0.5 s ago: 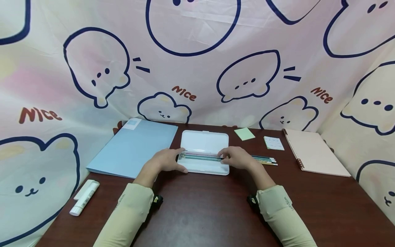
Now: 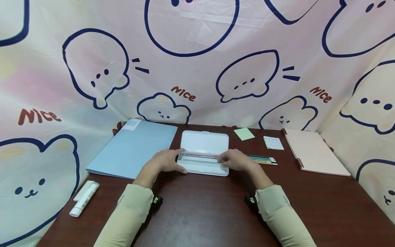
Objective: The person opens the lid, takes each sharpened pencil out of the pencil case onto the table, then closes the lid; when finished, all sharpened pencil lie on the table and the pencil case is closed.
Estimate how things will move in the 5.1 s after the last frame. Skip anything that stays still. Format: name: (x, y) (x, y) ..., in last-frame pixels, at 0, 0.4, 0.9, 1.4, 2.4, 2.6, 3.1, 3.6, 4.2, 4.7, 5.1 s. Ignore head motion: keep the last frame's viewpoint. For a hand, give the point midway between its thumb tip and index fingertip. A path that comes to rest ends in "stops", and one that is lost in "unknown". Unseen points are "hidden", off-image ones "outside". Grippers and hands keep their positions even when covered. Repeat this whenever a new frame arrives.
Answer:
teal blue pencil: (203, 161) (205, 158) (222, 154) (244, 156) (254, 163) stops
right hand: (216, 164) (219, 160) (236, 156) (260, 158) (269, 165) (269, 165) (270, 164) (269, 162) (225, 157) (216, 164) (216, 164)

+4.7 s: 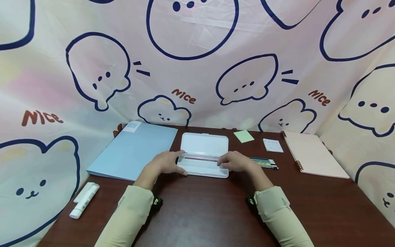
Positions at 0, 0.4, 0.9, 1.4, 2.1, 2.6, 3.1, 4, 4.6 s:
green pencil: (203, 158) (204, 162) (209, 158) (237, 157) (254, 165) stops
right hand: (215, 166) (216, 166) (225, 159) (246, 157) (267, 164) (266, 168) (261, 163) (215, 163) (215, 166)

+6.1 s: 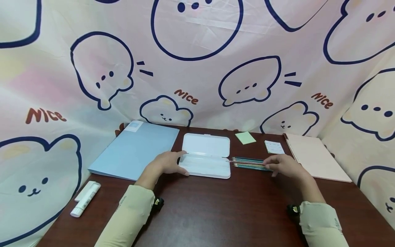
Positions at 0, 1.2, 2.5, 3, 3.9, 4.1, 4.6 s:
pink pencil: (249, 163) (256, 170) (255, 170) (255, 170) (255, 170) hidden hidden
left hand: (184, 162) (184, 162) (185, 162) (183, 159) (181, 154) (185, 155) (187, 157)
right hand: (259, 165) (271, 173) (249, 149) (224, 144) (220, 150) (219, 156) (216, 163)

